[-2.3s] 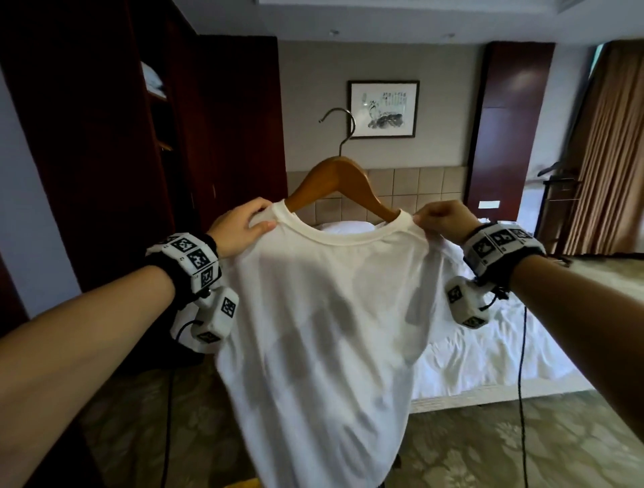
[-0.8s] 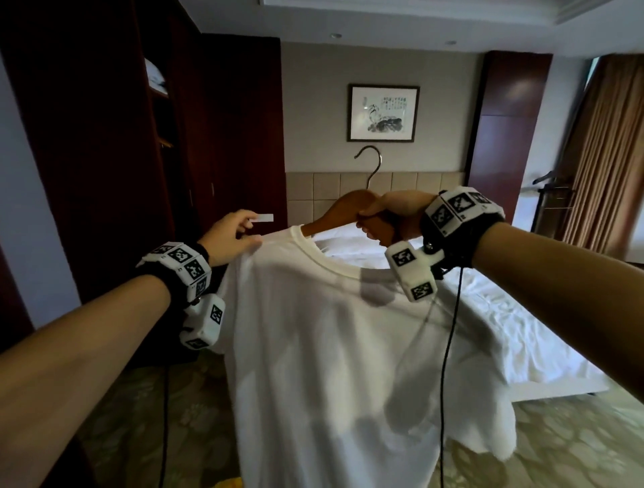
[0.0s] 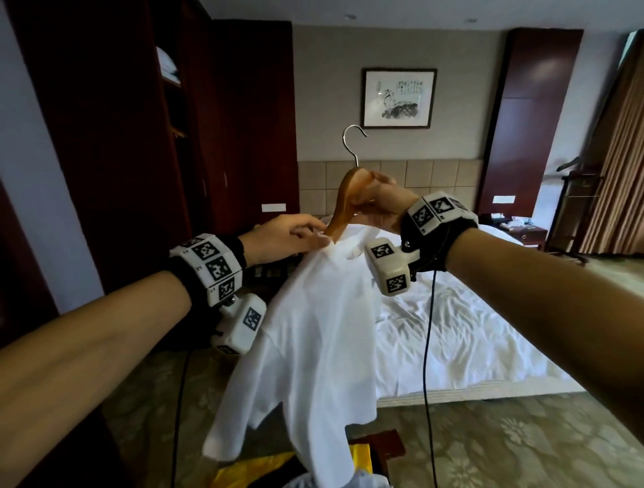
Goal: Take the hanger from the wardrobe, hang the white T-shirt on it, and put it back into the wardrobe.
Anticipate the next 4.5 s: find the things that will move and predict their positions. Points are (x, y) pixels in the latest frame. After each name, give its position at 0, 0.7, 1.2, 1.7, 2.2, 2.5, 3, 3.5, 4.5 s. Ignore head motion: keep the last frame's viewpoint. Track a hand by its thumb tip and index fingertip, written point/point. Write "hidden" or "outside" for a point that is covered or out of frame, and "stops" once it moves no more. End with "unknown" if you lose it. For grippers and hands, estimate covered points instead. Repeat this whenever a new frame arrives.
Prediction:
white T-shirt with I'M OK print: (317, 342) (342, 334) (354, 325) (364, 320) (360, 339) (342, 343) (340, 337) (365, 322) (372, 350)
wooden hanger: (352, 191) (359, 168) (390, 150) (410, 145) (369, 152) (365, 164) (346, 163) (358, 168) (368, 172)
left hand: (326, 241)/(328, 228) (291, 221)/(291, 215) (280, 216)/(279, 199) (241, 229)/(249, 219) (354, 204)/(344, 162) (344, 192)/(339, 171) (330, 191)/(322, 169) (338, 197)/(337, 173) (308, 192)/(303, 197)
right hand: (352, 206)/(363, 176) (359, 181)/(380, 165) (380, 162)/(401, 147) (401, 158)/(414, 147) (358, 167)/(377, 155) (412, 152)/(407, 167) (456, 226)/(454, 229) (476, 178)/(474, 183) (392, 200)/(395, 188)

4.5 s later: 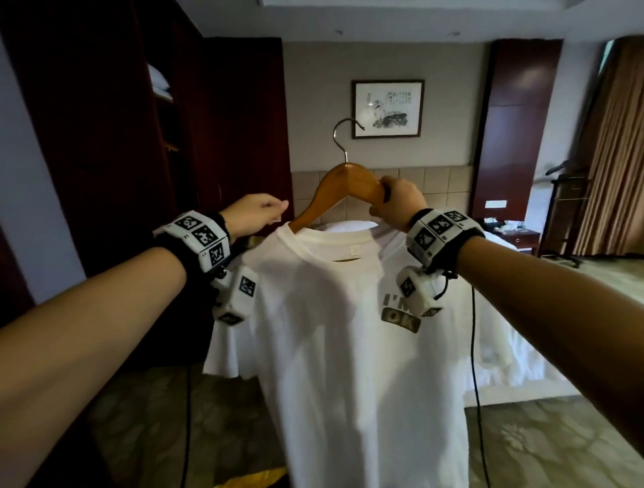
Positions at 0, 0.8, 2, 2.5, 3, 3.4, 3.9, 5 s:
white T-shirt with I'M OK print: (357, 357) (297, 350) outside hidden hidden hidden hidden hidden
wooden hanger: (348, 181) (302, 177) outside hidden hidden hidden hidden hidden
left hand: (289, 202)/(286, 207) (237, 235)/(242, 228) unknown
right hand: (372, 207)/(374, 196) (320, 207)/(326, 191) outside unknown

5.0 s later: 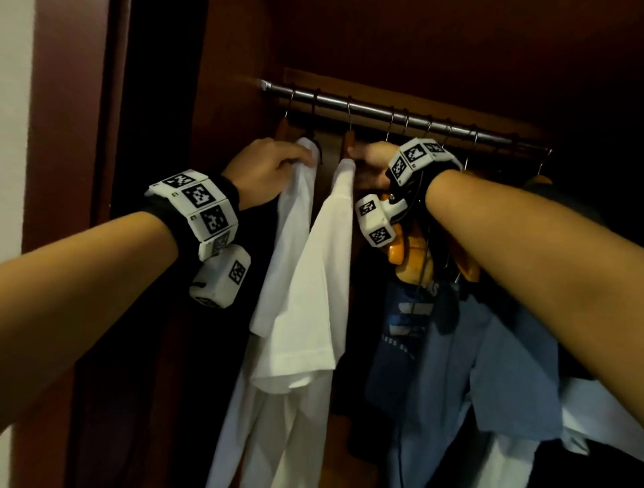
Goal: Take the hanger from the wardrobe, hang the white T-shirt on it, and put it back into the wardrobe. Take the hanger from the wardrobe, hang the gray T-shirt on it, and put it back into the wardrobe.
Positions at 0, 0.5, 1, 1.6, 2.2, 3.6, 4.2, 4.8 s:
white T-shirt with I'M OK print: (307, 332) (303, 359) stops
wooden hanger: (395, 239) (395, 239) (395, 239) (414, 207) (367, 196) (439, 185) (392, 257) outside
left hand: (284, 162)/(311, 161) (329, 141)/(333, 143) (448, 206)/(436, 186) (416, 221)/(410, 217) (406, 219)/(387, 193) (409, 200)/(411, 205) (389, 226)/(367, 194) (415, 377)/(418, 404)
right hand: (344, 151)/(346, 155) (396, 165)/(398, 166) (461, 227)/(464, 217) (448, 221)/(450, 229) (442, 223)/(446, 222) (449, 225)/(451, 228) (452, 245)/(462, 240) (510, 391)/(532, 379)

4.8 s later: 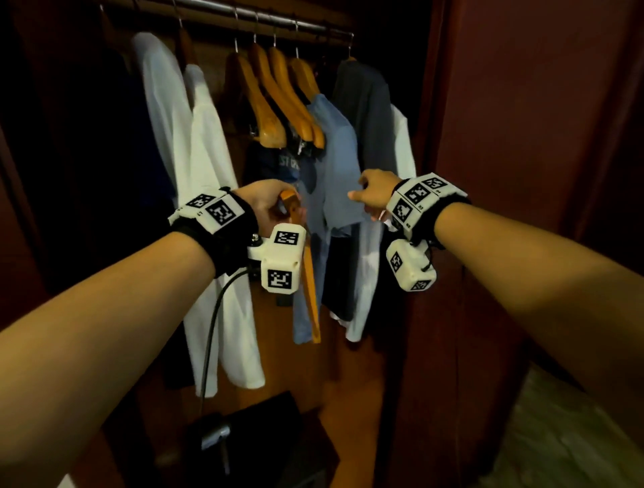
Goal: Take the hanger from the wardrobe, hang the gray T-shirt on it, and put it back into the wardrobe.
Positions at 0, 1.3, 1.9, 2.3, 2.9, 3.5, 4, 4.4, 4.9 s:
wooden hanger: (302, 236) outside outside outside outside outside outside outside outside
left hand: (295, 200)/(297, 204) outside outside outside outside outside outside outside outside
right hand: (348, 194)/(360, 187) outside outside outside outside outside outside outside outside

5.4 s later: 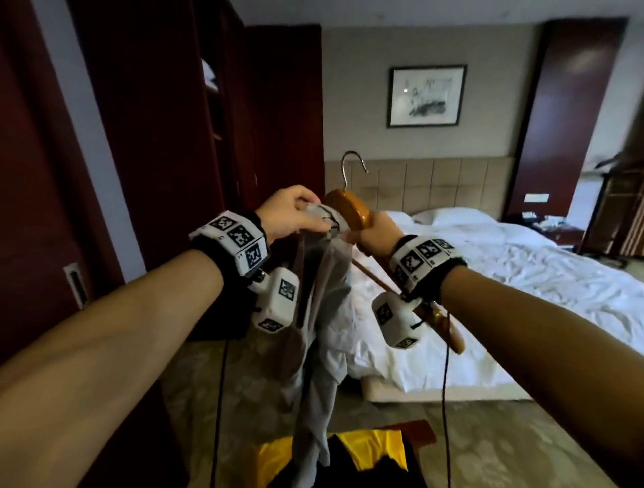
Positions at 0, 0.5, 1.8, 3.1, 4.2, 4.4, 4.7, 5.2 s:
wooden hanger: (348, 208) (336, 136) (364, 159) (413, 83) (391, 104) (397, 97) (361, 130) (353, 170)
gray T-shirt with West Coast print: (322, 327) (335, 312) (301, 350) (283, 350) (284, 340) (273, 337) (280, 325) (302, 305)
left hand: (327, 230)/(322, 207) (297, 197)/(288, 183) (300, 191)/(301, 196) (283, 207)/(284, 218) (271, 152)/(264, 172) (263, 153)/(256, 173) (251, 141)/(261, 159) (180, 104)/(233, 141)
right hand: (341, 238)/(350, 235) (329, 174)/(338, 169) (360, 151)/(359, 155) (446, 61)/(402, 91) (414, 77)/(382, 108) (418, 67)/(385, 96) (376, 103)/(353, 136) (356, 144)/(351, 173)

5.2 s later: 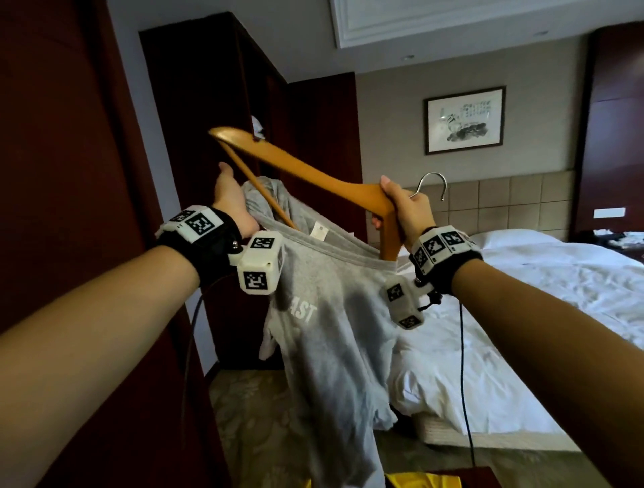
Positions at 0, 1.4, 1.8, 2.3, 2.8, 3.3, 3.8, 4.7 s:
wooden hanger: (377, 201) (393, 214) (388, 216) (392, 229) (392, 213) (389, 218) (384, 214) (405, 211)
gray T-shirt with West Coast print: (337, 327) (378, 368) (366, 377) (369, 378) (378, 368) (381, 370) (379, 376) (400, 380)
left hand: (234, 162)/(274, 186) (294, 256)/(292, 256) (327, 258)/(329, 249) (331, 265)/(325, 261) (334, 260)/(329, 255) (334, 261)/(328, 255) (330, 264)/(327, 260) (348, 270)/(344, 259)
right hand: (378, 179)/(376, 204) (367, 205)/(388, 215) (364, 207)/(382, 219) (453, 261)/(447, 258) (455, 243)/(457, 244) (464, 223)/(466, 229) (512, 261)/(506, 261) (412, 231)/(420, 202)

